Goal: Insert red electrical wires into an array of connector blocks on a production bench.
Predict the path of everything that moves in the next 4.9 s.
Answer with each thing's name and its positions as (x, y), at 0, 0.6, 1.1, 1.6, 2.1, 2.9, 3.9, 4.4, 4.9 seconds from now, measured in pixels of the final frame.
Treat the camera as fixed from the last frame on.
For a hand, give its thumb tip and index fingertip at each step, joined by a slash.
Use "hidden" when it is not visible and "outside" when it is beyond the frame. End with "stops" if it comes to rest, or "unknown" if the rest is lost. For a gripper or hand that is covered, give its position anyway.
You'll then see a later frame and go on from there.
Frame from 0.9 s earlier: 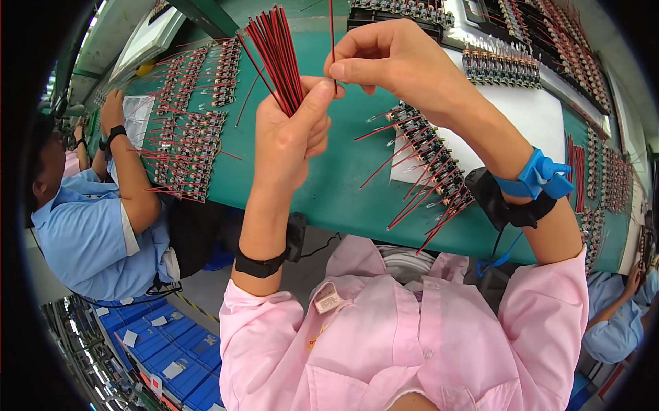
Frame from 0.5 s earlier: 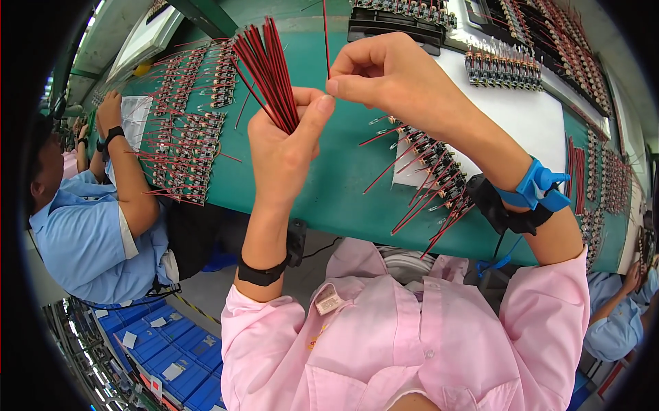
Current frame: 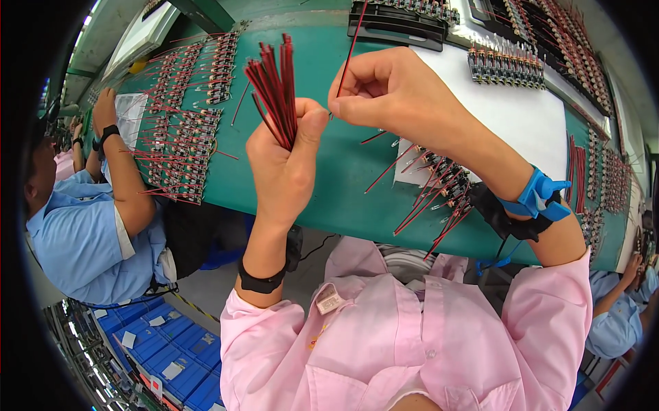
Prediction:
bundle of red and black wires: (277, 96) (261, 152) (270, 161) (270, 161) (270, 161) (278, 158) (277, 160) (277, 161) (284, 158)
single red wire: (350, 51) (441, 58) (445, 64) (444, 64) (444, 65) (436, 65) (448, 68) (455, 70) hidden
left hand: (318, 109)/(322, 121) (298, 151)/(305, 158) (306, 157)/(311, 164) (306, 156)/(312, 163) (307, 157)/(312, 164) (315, 157)/(320, 163) (312, 157)/(317, 162) (314, 158)/(318, 162) (317, 157)/(322, 160)
right hand: (335, 111)/(351, 115) (436, 92)/(441, 96) (434, 99)/(438, 104) (432, 99)/(441, 102) (433, 99)/(442, 103) (431, 98)/(440, 104) (433, 99)/(439, 103) (429, 99)/(434, 98) (443, 115)/(433, 108)

